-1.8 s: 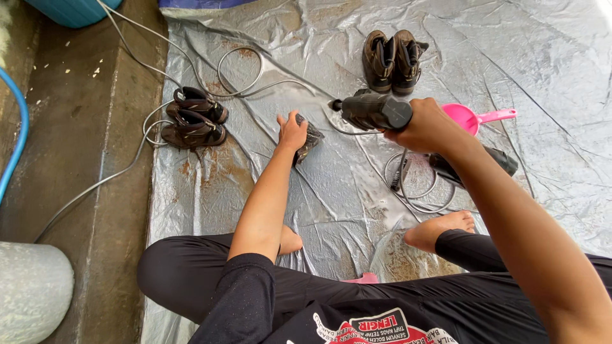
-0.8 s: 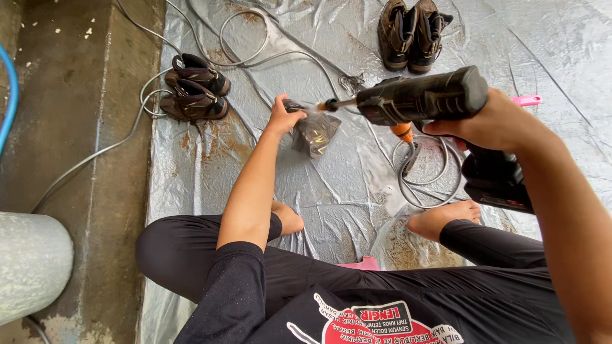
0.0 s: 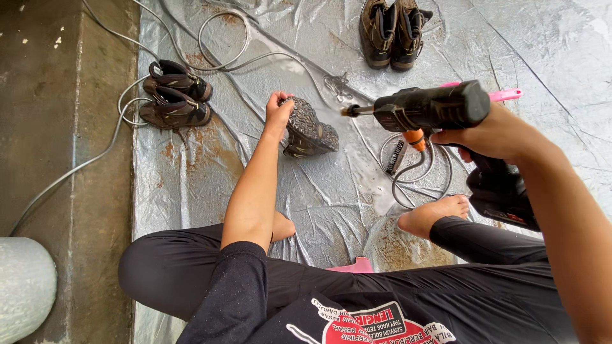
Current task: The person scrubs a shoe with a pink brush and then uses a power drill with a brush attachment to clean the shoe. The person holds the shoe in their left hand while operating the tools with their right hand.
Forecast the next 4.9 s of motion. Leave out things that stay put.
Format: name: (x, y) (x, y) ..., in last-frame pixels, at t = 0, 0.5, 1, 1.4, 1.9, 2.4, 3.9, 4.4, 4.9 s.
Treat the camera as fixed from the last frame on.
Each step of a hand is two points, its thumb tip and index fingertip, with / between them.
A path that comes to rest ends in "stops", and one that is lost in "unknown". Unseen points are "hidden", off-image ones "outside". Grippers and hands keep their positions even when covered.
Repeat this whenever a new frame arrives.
brown hiking boot: (309, 129) (314, 132) (317, 138) (313, 144) (307, 129) (305, 133) (313, 131) (298, 122) (301, 126)
black cordless drill-style spray gun: (440, 111) (440, 121) (441, 126) (435, 126) (428, 109) (426, 114) (425, 130) (423, 156) (385, 156)
left hand: (290, 107)/(285, 99) (298, 110)/(294, 102) (318, 139)/(301, 103) (312, 145)/(300, 110) (298, 122)/(283, 134) (297, 141)/(278, 138) (299, 131)/(310, 145) (310, 133)/(294, 130) (310, 138)/(297, 140)
right hand: (435, 142)/(450, 146) (434, 149)/(439, 138) (431, 156)/(446, 156) (430, 155)/(447, 157) (429, 136)/(449, 142) (426, 144)/(446, 149) (430, 161)/(439, 154) (434, 186)/(448, 180) (390, 183)/(400, 171)

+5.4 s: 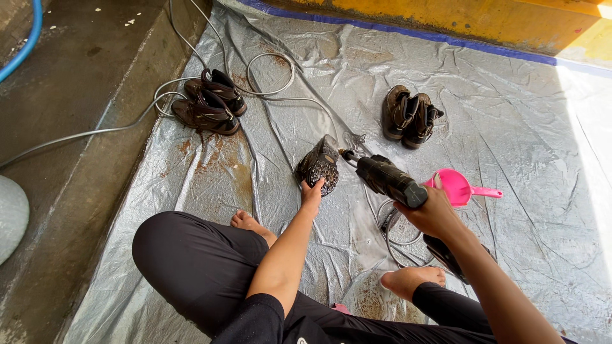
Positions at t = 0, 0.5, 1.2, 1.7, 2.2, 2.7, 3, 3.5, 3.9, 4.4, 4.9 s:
brown hiking boot: (319, 166) (319, 166) (317, 162) (317, 162) (313, 162) (316, 165) (316, 165) (316, 166) (309, 174) (315, 173) (314, 176)
black cordless drill-style spray gun: (396, 184) (397, 194) (408, 230) (414, 238) (416, 231) (412, 221) (421, 216) (409, 212) (405, 223) (397, 226) (398, 211)
left hand: (323, 177)/(312, 179) (320, 177)/(307, 178) (311, 172)/(304, 179) (307, 167)/(305, 179) (291, 164)/(301, 181) (290, 162)/(291, 158) (317, 167)/(298, 163) (302, 175)/(302, 187) (299, 189)/(295, 204) (318, 209)/(291, 189) (314, 189)/(310, 197)
right hand: (395, 204)/(409, 203) (399, 214)/(411, 210) (417, 255)/(431, 259) (421, 264)/(429, 268) (422, 258)/(437, 259) (418, 247)/(432, 246) (424, 243)/(438, 243) (417, 236)/(430, 235) (415, 245)/(423, 244) (416, 250)/(420, 246) (418, 238)/(422, 236)

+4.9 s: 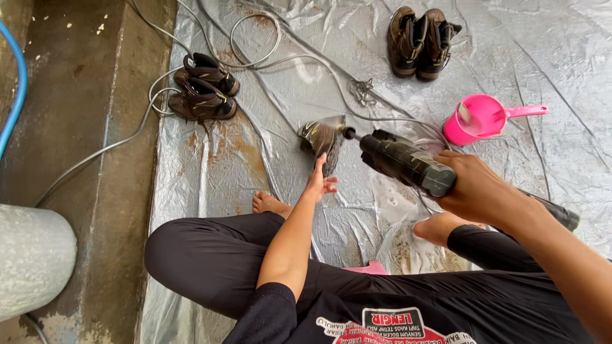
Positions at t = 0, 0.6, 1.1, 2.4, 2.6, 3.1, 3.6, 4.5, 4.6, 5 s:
brown hiking boot: (323, 141) (323, 143) (322, 143) (330, 130) (328, 130) (323, 130) (325, 137) (326, 141) stops
black cordless drill-style spray gun: (411, 165) (398, 159) (399, 169) (381, 158) (370, 154) (366, 153) (376, 141) (384, 147) (385, 146) (382, 139)
left hand: (324, 156)/(325, 163) (336, 177)/(315, 177) (330, 172)/(315, 169) (325, 137)/(330, 150) (325, 137)/(330, 151) (322, 130)/(313, 125) (315, 141)/(309, 132) (319, 148)/(312, 138) stops
right hand: (439, 191)/(443, 188) (414, 184)/(424, 173) (417, 190)/(424, 182) (408, 182)/(404, 169) (399, 178)/(395, 164) (395, 178)/(390, 165) (405, 168)/(401, 152) (416, 173)/(410, 160) (415, 171)/(410, 158) (410, 160)/(405, 150)

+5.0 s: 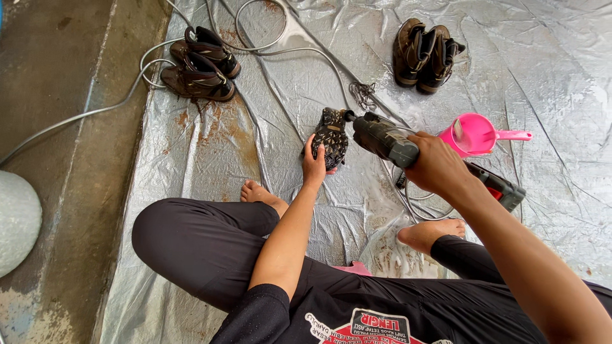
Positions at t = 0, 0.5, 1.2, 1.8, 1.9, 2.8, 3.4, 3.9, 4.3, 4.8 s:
black cordless drill-style spray gun: (388, 143) (398, 149) (401, 159) (372, 184) (373, 182) (375, 133) (378, 136) (392, 142) (391, 138) (419, 137)
left hand: (321, 146)/(315, 135) (321, 146)/(314, 135) (322, 146)/(313, 137) (346, 161)/(323, 133) (345, 160)/(322, 134) (350, 168)/(317, 140) (353, 167)/(318, 141) (352, 168)/(320, 142) (351, 169)/(319, 143) (339, 146)/(315, 133)
right hand: (414, 167)/(409, 157) (423, 177)/(418, 164) (428, 189)/(422, 173) (400, 219)/(393, 202) (401, 217)/(394, 200) (394, 157)/(396, 150) (395, 158)/(395, 150) (407, 160)/(408, 154) (410, 159)/(410, 153) (428, 166)/(438, 162)

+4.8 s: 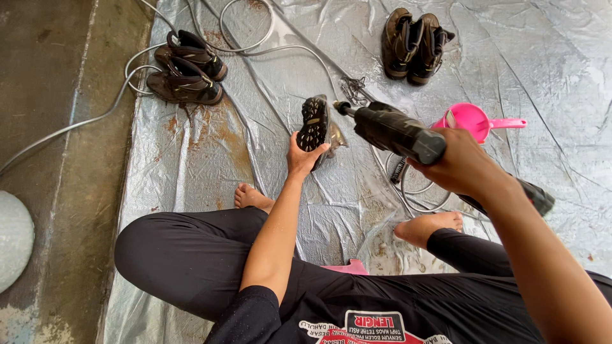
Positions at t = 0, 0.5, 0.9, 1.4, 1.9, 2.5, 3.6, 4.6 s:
brown hiking boot: (318, 128) (316, 148) (314, 145) (312, 147) (309, 157) stops
black cordless drill-style spray gun: (403, 136) (404, 170) (389, 171) (402, 157) (416, 172) (415, 176) (356, 167) (334, 145)
left hand: (326, 147)/(302, 134) (307, 161)/(302, 168) (323, 172)/(292, 159) (314, 170)/(303, 165) (308, 171)/(290, 164) (319, 150)/(311, 141) (313, 171)/(301, 189) (314, 171)/(309, 191)
right hand: (413, 165)/(423, 160) (420, 191)/(428, 189) (407, 193)/(415, 188) (415, 189)/(423, 181) (431, 200)/(443, 197) (431, 200)/(442, 201) (380, 193)/(378, 176) (338, 166)/(353, 147)

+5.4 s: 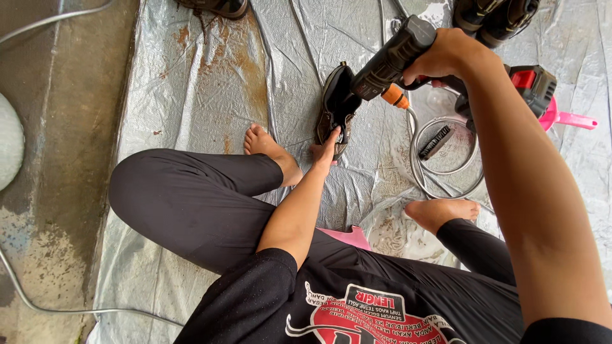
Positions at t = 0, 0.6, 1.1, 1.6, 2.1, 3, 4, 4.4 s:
brown hiking boot: (337, 110) (333, 108) (354, 100) (348, 105) (398, 37) (380, 53) (362, 68) (346, 75)
black cordless drill-style spray gun: (399, 57) (412, 60) (467, 72) (455, 78) (450, 78) (413, 103) (421, 137) (492, 113)
left hand: (340, 129)/(320, 145) (327, 128)/(317, 133) (339, 113)/(321, 100) (366, 72)/(363, 68) (391, 54)/(413, 31) (389, 62)/(390, 66) (369, 63)/(377, 60) (336, 56)/(321, 30)
right hand: (412, 85)/(422, 79) (418, 85)/(427, 79) (469, 100)/(476, 89) (450, 103)/(464, 101) (451, 104)/(472, 94) (440, 117)/(438, 113) (447, 158)/(448, 144) (489, 146)/(501, 126)

